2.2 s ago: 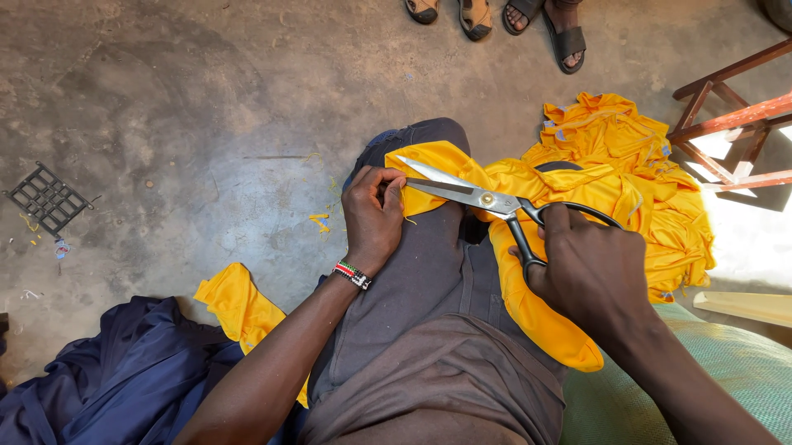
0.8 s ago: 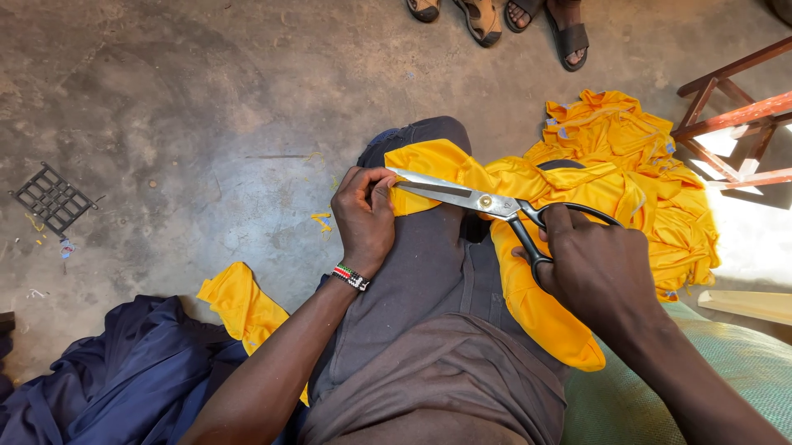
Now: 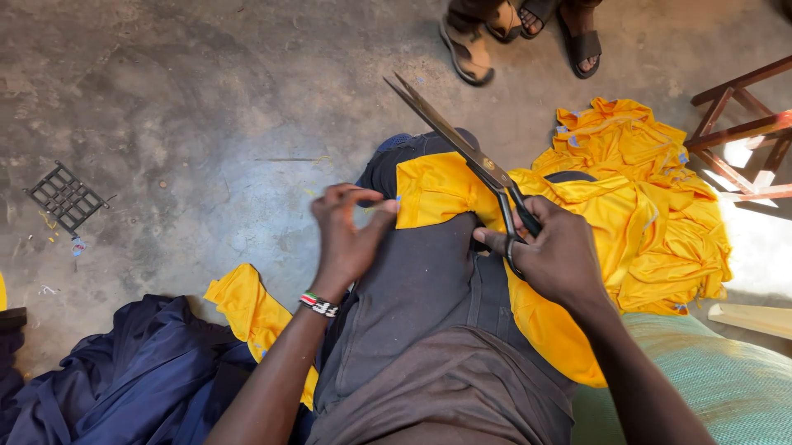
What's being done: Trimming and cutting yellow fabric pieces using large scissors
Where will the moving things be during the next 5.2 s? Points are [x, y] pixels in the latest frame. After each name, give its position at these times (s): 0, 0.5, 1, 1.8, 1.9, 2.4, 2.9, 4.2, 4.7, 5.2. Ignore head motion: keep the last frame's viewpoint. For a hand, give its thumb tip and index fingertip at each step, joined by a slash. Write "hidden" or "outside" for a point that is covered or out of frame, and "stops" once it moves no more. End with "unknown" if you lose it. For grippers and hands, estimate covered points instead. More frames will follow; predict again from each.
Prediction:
large black-handled scissors: [486, 166] [486, 125] [473, 107] [471, 135] [469, 138] [534, 200] [531, 198] [546, 215] [517, 208] [569, 212]
yellow shirt with blue-striped cuffs: [551, 220] [557, 218] [552, 207] [556, 216] [555, 219] [532, 226] [538, 223] [541, 233] [534, 227] [545, 235]
left hand: [398, 209]/[380, 202] [422, 199]/[420, 157] [404, 168]/[414, 146] [427, 181]/[436, 185] [421, 177]/[428, 180] [408, 157]/[413, 162] [419, 155]/[423, 159] [410, 181]/[416, 185] [407, 176]/[414, 181] [457, 195]/[449, 183]
right hand: [484, 237]/[513, 235] [460, 199]/[472, 191] [458, 176]/[469, 174] [465, 192]/[474, 196] [466, 191]/[474, 195] [556, 256]/[603, 245] [568, 246]/[609, 240] [572, 273]/[615, 268] [583, 261]/[593, 236] [584, 272]/[633, 275]

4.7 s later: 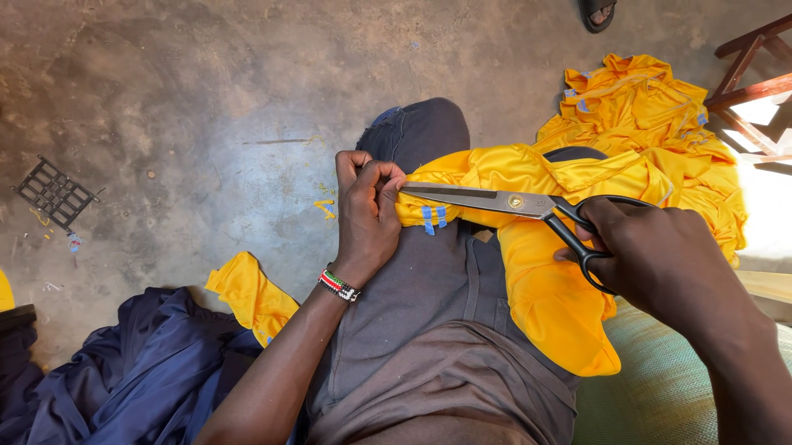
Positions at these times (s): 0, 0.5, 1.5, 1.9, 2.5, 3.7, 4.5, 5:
large black-handled scissors: [516, 203] [574, 205] [554, 202] [562, 189] [451, 101] [469, 144] [509, 190] [518, 207]
yellow shirt with blue-striped cuffs: [535, 227] [547, 231] [555, 233] [547, 221] [561, 210] [565, 214] [560, 199] [566, 200]
left hand: [393, 176]/[400, 180] [450, 192]/[441, 178] [435, 171]/[436, 168] [368, 148]/[360, 128] [334, 140]/[314, 115] [402, 149]/[396, 135] [445, 177]/[413, 101] [453, 172]/[403, 90]
right hand: [588, 261]/[600, 233] [590, 271]/[643, 274] [548, 261]/[592, 270] [552, 253]/[583, 260] [448, 175]/[455, 165] [452, 213]/[466, 204] [509, 258]/[535, 252] [519, 276]/[549, 270]

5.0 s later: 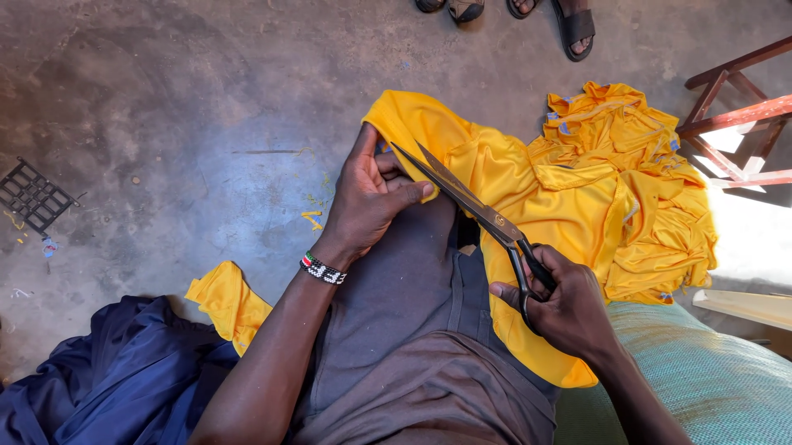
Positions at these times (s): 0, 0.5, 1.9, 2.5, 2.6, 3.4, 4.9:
large black-handled scissors: [497, 221] [476, 209] [481, 223] [490, 227] [490, 227] [494, 238] [493, 233]
left hand: [435, 185]/[390, 106] [437, 202]/[397, 125] [436, 194]/[406, 120] [446, 198]/[423, 155] [444, 202]/[425, 151] [432, 197]/[413, 153] [445, 198]/[437, 156]
right hand: [497, 287]/[526, 282] [471, 279]/[503, 268] [473, 290]/[509, 290] [473, 299]/[531, 296] [474, 300]/[528, 290] [480, 310]/[534, 305] [479, 301]/[535, 302]

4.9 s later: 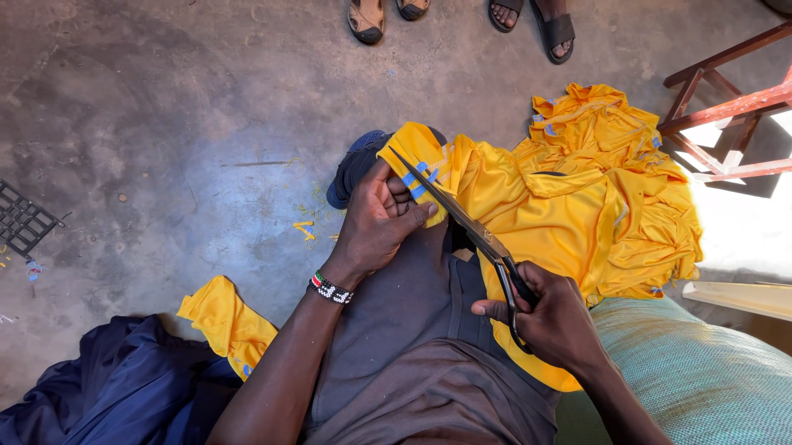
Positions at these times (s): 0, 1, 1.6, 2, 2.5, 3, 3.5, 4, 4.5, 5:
large black-handled scissors: [486, 239] [485, 235] [496, 248] [490, 245] [487, 238] [485, 231] [523, 222] [515, 235] [529, 236] [519, 229]
yellow shirt with blue-striped cuffs: [535, 220] [533, 222] [534, 224] [533, 222] [532, 224] [534, 220] [523, 228] stops
left hand: [437, 207]/[428, 165] [445, 216]/[428, 177] [432, 206]/[426, 171] [433, 217]/[415, 166] [438, 213]/[422, 171] [446, 219]/[428, 188] [444, 221]/[428, 186] [434, 225]/[423, 206] stops
right hand: [476, 306]/[531, 305] [472, 307]/[530, 302] [485, 315]/[541, 315] [482, 315]/[537, 311] [476, 308]/[534, 304] [473, 302]/[528, 299] [512, 290]/[568, 292] [511, 295]/[560, 291] [525, 298]/[580, 300] [518, 291]/[570, 294]

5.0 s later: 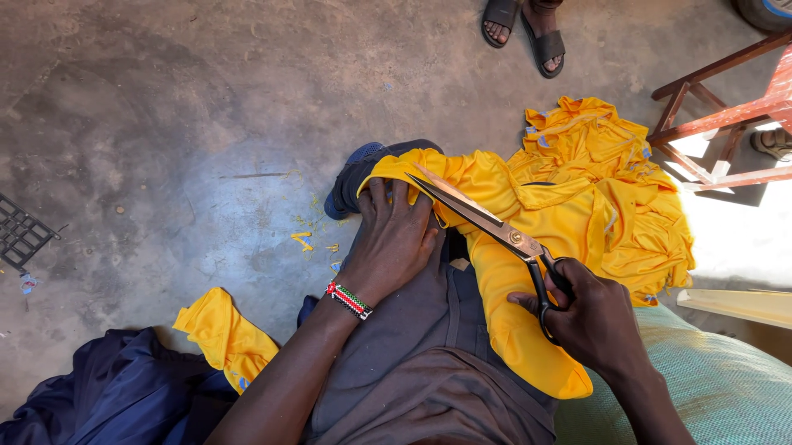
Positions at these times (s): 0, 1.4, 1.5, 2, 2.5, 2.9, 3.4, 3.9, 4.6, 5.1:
large black-handled scissors: [516, 237] [533, 242] [530, 241] [514, 230] [531, 230] [574, 223] [554, 262] [408, 357] stops
yellow shirt with blue-striped cuffs: [515, 235] [514, 240] [515, 240] [513, 240] [511, 239] [519, 248] [518, 245] [514, 241] [515, 227] [511, 201]
left hand: [433, 230]/[421, 210] [433, 233]/[426, 202] [433, 233]/[426, 203] [433, 234]/[429, 199] [422, 205]/[403, 192] [431, 217]/[438, 213] [454, 235]/[463, 240] [494, 283]/[507, 277] [482, 257]/[490, 256] [479, 308]/[486, 305]
right hand: [516, 298]/[566, 300] [534, 305]/[586, 306] [531, 303]/[585, 306] [512, 289]/[561, 292] [525, 288]/[570, 297] [552, 280]/[607, 304] [552, 333]/[573, 320] [481, 407]/[492, 380] [520, 309]/[512, 293] [475, 221]/[491, 236]

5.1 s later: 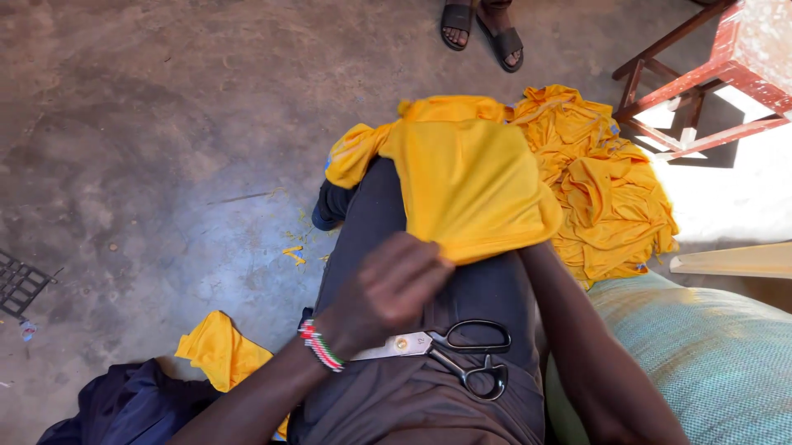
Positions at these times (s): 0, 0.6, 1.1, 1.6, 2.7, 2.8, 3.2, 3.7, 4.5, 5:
large black-handled scissors: [402, 344] [402, 344] [402, 344] [402, 344] [402, 344] [402, 344] [402, 344] [398, 350] [459, 328] [571, 246]
yellow shirt with blue-striped cuffs: [460, 176] [447, 204] [504, 193] [467, 209] [407, 197] [407, 197] [407, 197] [413, 212] stops
left hand: [440, 274]/[448, 272] [292, 213]/[304, 213] [306, 193]/[309, 198] [285, 180]/[283, 185] [424, 259]/[418, 261] [425, 255]/[419, 259] [405, 244]/[406, 250] [410, 248]/[409, 252] [406, 252]/[404, 259] [404, 243]/[402, 252]
right hand: [438, 203]/[455, 215] [473, 241]/[482, 247] [486, 249]/[493, 252] [497, 261]/[502, 261] [434, 278]/[436, 272] [427, 277]/[429, 269] [426, 280]/[426, 270] [478, 367]/[466, 342] [516, 387]/[495, 319] [615, 313]/[652, 274]

